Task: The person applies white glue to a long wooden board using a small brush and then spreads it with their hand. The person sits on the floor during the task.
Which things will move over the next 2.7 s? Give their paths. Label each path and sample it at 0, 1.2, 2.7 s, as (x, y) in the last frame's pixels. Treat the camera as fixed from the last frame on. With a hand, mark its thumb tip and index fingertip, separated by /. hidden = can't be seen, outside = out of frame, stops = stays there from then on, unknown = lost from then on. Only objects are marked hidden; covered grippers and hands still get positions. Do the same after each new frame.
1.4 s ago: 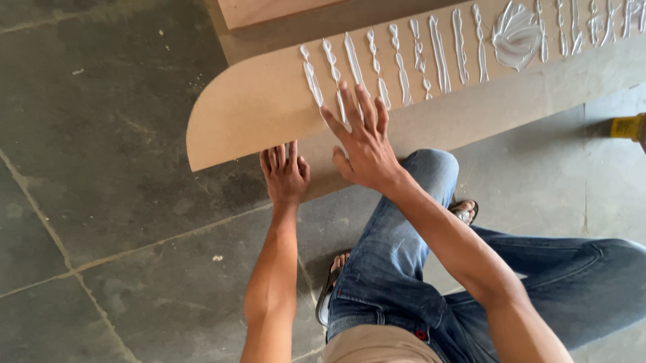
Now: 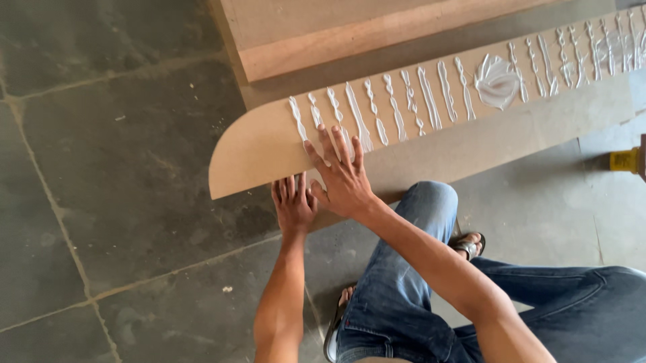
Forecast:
left hand: (308, 190)/(301, 170) (308, 189)/(300, 179) (322, 178)/(312, 161)
right hand: (313, 184)/(308, 142) (464, 82)/(487, 51) (295, 153)/(294, 108)

